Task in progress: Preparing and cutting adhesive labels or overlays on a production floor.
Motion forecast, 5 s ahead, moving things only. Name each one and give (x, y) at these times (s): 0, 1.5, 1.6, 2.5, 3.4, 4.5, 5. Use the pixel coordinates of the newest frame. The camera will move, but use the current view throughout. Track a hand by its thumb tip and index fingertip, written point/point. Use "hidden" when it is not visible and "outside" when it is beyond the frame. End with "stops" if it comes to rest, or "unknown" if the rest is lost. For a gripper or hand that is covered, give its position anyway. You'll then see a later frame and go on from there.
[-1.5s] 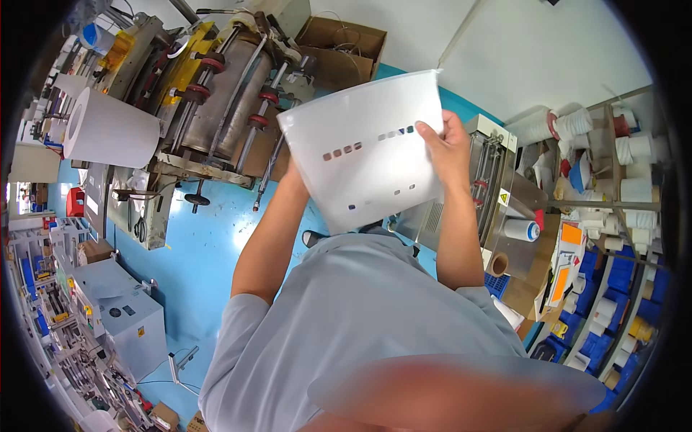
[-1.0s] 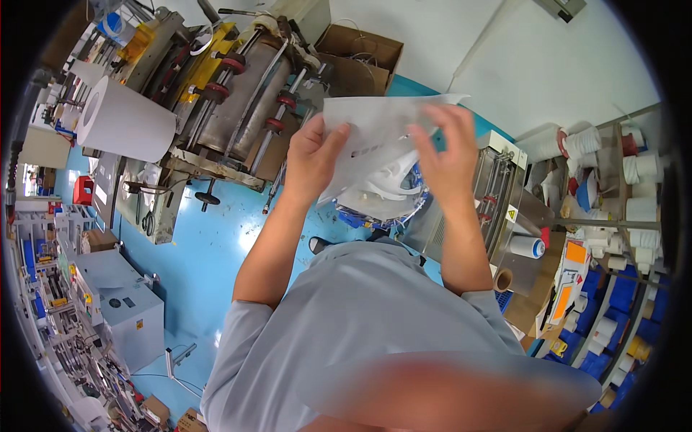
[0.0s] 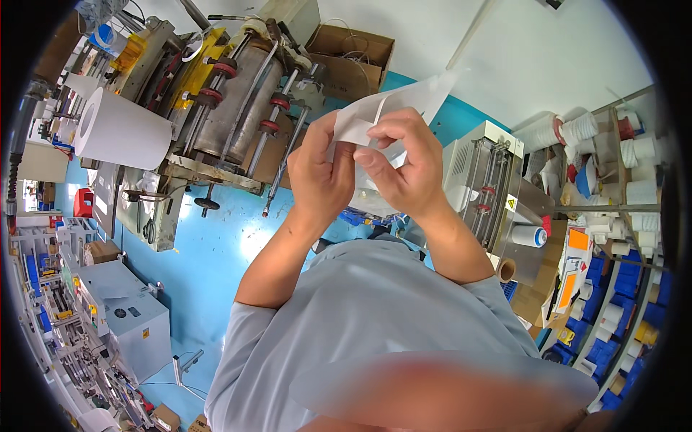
white die-cut sheet on clear film: (395, 108) (343, 82) (342, 79) (319, 67) (328, 75) (292, 48) (337, 46)
long white paper edge strip: (362, 121) (451, 176) (454, 175) (491, 200) (510, 179) (509, 171) (496, 133)
left hand: (350, 136)/(347, 113) (281, 15)/(285, 22) (283, 14)/(285, 21) outside outside outside outside
right hand: (354, 153)/(375, 136) (484, 186)/(490, 178) (490, 185)/(496, 179) (554, 224)/(557, 219) (577, 188)/(582, 171) (560, 164)/(554, 153) (539, 154)/(543, 145)

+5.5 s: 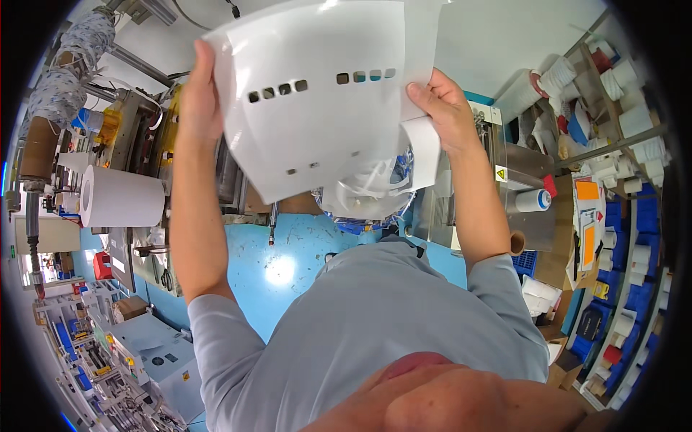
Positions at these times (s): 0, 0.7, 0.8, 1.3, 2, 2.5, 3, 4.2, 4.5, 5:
white die-cut sheet on clear film: (319, 97) (306, 91) (309, 90) (301, 96) (270, 111) (273, 111) (261, 112) (230, 84) (242, 78) (236, 71)
long white paper edge strip: (424, 151) (395, 133) (399, 134) (419, 111) (379, 144) (394, 166) (388, 158) (337, 154) (366, 146) (317, 150)
left hand: (203, 45)/(241, 37) (322, 140)/(325, 124) (309, 130)/(315, 118) (309, 130)/(325, 110) (247, 150)/(266, 120) (224, 166)/(241, 127) (212, 167)/(229, 128) (196, 148)/(203, 117) (184, 145)/(196, 119) (191, 122)/(189, 98)
right hand: (407, 90)/(395, 74) (410, 71)/(397, 67) (421, 77)/(412, 73) (347, 171)/(358, 150) (411, 144)/(411, 140) (441, 151)/(438, 143) (441, 147)/(436, 139) (373, 173)/(352, 166) (399, 161)/(363, 157) (344, 210)/(336, 172)

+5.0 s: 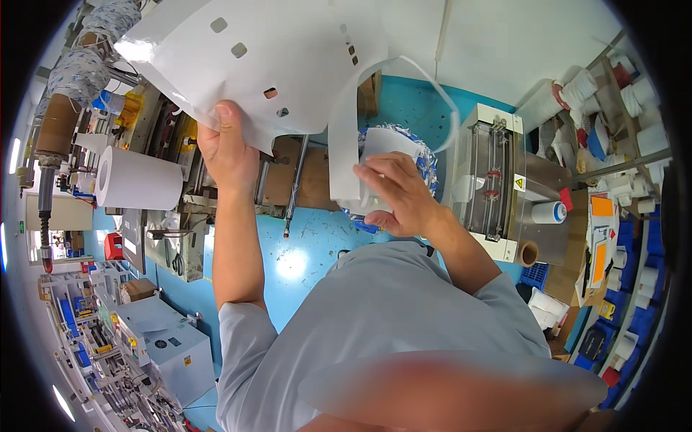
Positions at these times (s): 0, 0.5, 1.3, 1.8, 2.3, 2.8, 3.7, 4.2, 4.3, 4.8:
white die-cut sheet on clear film: (270, 59) (232, 60) (222, 69) (252, 71) (219, 82) (234, 65) (246, 46) (216, 74) (221, 90) (241, 228)
long white paper edge strip: (346, 146) (368, 138) (386, 139) (418, 129) (364, 135) (344, 129) (365, 106) (398, 138) (387, 148) (379, 169)
left hand: (220, 107)/(219, 83) (202, 115)/(196, 90) (169, 144)/(180, 124) (231, 110)/(248, 86) (176, 139)/(178, 119) (173, 126)/(172, 97) (180, 96)/(178, 76) (161, 120)/(157, 102) (173, 136)/(169, 119) (237, 270)/(238, 263)
right hand: (368, 209)/(363, 170) (408, 159)/(401, 149) (466, 117)/(462, 109) (421, 164)/(418, 160) (426, 91)/(429, 81) (362, 84)/(361, 76) (411, 103)/(416, 100) (422, 119)/(421, 115) (412, 121)/(409, 118) (383, 149)/(381, 150)

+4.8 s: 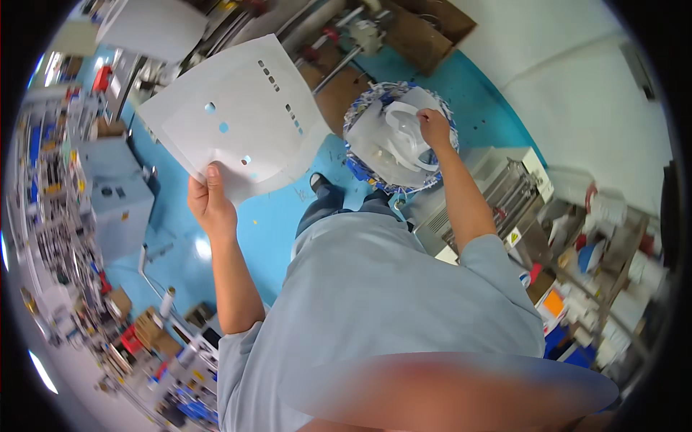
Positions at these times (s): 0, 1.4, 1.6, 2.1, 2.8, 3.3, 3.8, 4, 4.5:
white die-cut sheet on clear film: (238, 119) (150, 224) (124, 206) (83, 179) (80, 148) (80, 122) (80, 120) (77, 116) (73, 113)
white die-cut sheet with few holes: hidden hidden hidden hidden (114, 46) (125, 37) (83, 54) (87, 102) (194, 220)
left hand: (211, 166)/(216, 156) (150, 256)/(152, 249) (133, 240)/(135, 238) (94, 201)/(94, 198) (88, 166)/(90, 165) (84, 140)/(88, 140) (83, 138)/(86, 136) (79, 136)/(83, 132) (75, 135)/(80, 128)
right hand: (422, 115)/(420, 114) (177, 193)/(175, 183) (144, 175)/(145, 165) (90, 163)/(91, 160) (119, 66)/(124, 56) (134, 47)/(136, 45) (71, 65)/(73, 59) (81, 148)/(84, 143) (213, 276)/(218, 275)

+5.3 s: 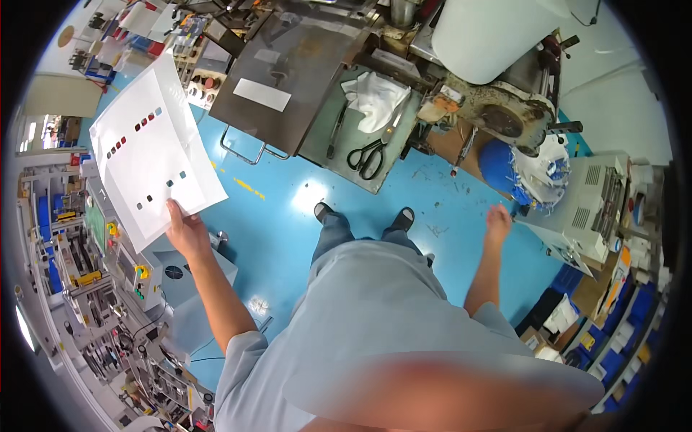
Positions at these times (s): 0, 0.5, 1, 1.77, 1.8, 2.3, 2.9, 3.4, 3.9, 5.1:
white die-cut sheet on clear film: (151, 154) (219, 112) (242, 105) (248, 138) (247, 140) (238, 136) (241, 135) stops
black tweezers: (336, 131) (350, 136) (365, 142) (323, 157) (315, 153) (295, 140) (291, 138) (290, 137) (292, 137) (296, 138)
left hand: (167, 203)/(172, 195) (220, 153)/(224, 146) (259, 190)/(267, 188) (247, 143)/(257, 123) (247, 143)/(256, 124) (253, 123)/(260, 108) stops
right hand: (496, 207)/(497, 203) (346, 137)/(356, 121) (349, 138)/(361, 126) (307, 154)/(313, 134) (304, 153)/(307, 132) (293, 144)/(286, 122) (294, 142)/(280, 117) (295, 139)/(281, 118) (299, 138)/(284, 117) (310, 139)/(289, 118)

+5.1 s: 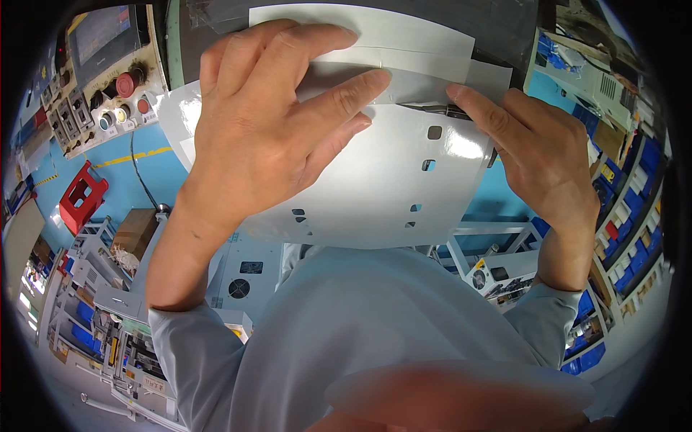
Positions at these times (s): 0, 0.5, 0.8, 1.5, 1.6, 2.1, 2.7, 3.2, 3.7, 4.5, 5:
white die-cut sheet on clear film: (357, 164) (350, 164) (347, 175) (334, 156) (333, 156) (335, 158) (329, 153) (311, 170) (90, 238) (83, 76) (55, 99)
black tweezers: (441, 109) (493, 101) (459, 69) (471, 44) (469, 44) (472, 45) (478, 51) (476, 36) (132, 92) (157, 103) (180, 131)
left hand: (346, 120)/(376, 79) (349, 118)/(374, 84) (355, 118)/(371, 91) (342, 87)/(380, 60) (343, 88)/(380, 62) (358, 55)/(372, 55) (362, 58)/(363, 36) (297, 81)/(330, 32) unknown
right hand: (499, 124)/(459, 89) (478, 120)/(486, 78) (467, 98)/(476, 56) (463, 84)/(468, 66) (462, 85)/(466, 69) (461, 87)/(468, 72) (471, 96)/(472, 76) (461, 88)/(465, 64) (130, 166)/(152, 90) (149, 121)/(158, 105) (177, 152)/(178, 144)

